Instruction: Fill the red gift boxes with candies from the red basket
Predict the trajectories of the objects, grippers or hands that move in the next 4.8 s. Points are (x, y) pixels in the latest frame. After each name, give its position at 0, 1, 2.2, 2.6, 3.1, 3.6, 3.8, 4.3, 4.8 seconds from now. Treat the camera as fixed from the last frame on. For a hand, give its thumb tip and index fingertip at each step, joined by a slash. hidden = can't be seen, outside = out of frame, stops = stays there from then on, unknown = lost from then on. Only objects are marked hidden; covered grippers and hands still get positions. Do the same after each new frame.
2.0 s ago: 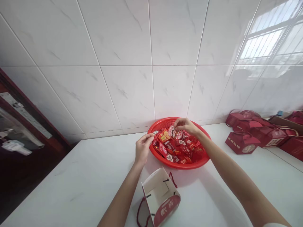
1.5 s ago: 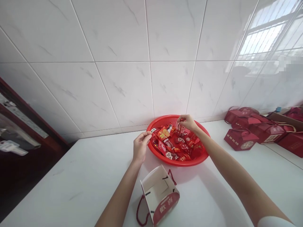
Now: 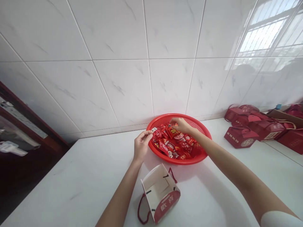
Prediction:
left hand: (153, 134)/(152, 133) (154, 134)/(153, 131) (157, 132)/(155, 132) (161, 136)/(160, 133) (160, 134)/(159, 134) (154, 130)/(159, 134) (154, 130)/(159, 132) (158, 132)/(160, 137) (160, 134)/(160, 138)
right hand: (168, 126)/(169, 124) (167, 140)/(161, 137) (160, 141)/(161, 138) (161, 140)/(162, 136) (161, 138)/(163, 135) (161, 137)/(165, 136) (161, 137)/(164, 137) (159, 133)/(165, 136) (160, 133)/(163, 134)

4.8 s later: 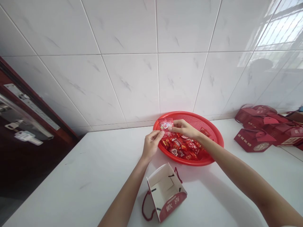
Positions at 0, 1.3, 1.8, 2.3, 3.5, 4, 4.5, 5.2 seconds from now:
red and pink candy packet: (166, 125) (167, 123) (171, 122) (170, 129) (172, 127) (171, 129) stops
left hand: (166, 132)/(166, 136) (167, 132)/(167, 135) (166, 132)/(166, 131) (164, 133)/(159, 124) (170, 136)/(167, 128) (168, 133)/(166, 129) stops
right hand: (167, 131)/(169, 133) (167, 128)/(170, 131) (170, 122)/(170, 122) (169, 130)/(169, 127) (169, 127)/(168, 125) (170, 120)/(170, 123) (169, 151)/(168, 145) (174, 134)/(176, 132)

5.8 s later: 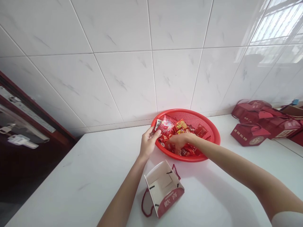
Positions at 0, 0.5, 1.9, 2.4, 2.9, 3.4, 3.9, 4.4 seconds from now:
right hand: (177, 159)/(170, 153) (174, 140)/(170, 139) (169, 131)/(171, 132) (170, 129)/(173, 130) (174, 127)/(173, 128) (178, 150)/(177, 145) (178, 143)/(174, 139) (174, 133)/(174, 130)

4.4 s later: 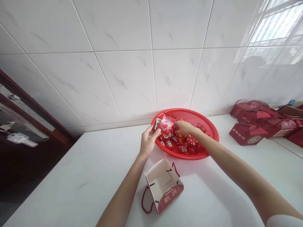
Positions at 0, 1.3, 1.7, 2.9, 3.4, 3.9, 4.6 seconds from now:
right hand: (173, 132)/(173, 129) (184, 160)/(180, 150) (184, 149)/(178, 145) (185, 161)/(179, 151) unknown

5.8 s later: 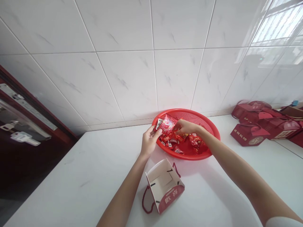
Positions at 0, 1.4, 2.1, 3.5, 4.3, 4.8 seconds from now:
right hand: (176, 134)/(173, 134) (183, 130)/(184, 130) (184, 137)/(185, 136) unknown

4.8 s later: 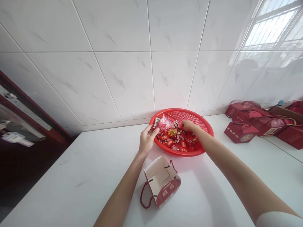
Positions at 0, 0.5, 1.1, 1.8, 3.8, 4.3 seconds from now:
red and pink candy packet: (165, 123) (165, 123) (165, 123) (164, 123) (167, 182) (169, 197)
right hand: (179, 130)/(181, 129) (180, 126)/(181, 125) (180, 130)/(182, 130) (176, 114)/(176, 113) (174, 167)/(176, 179) (184, 170)/(189, 179)

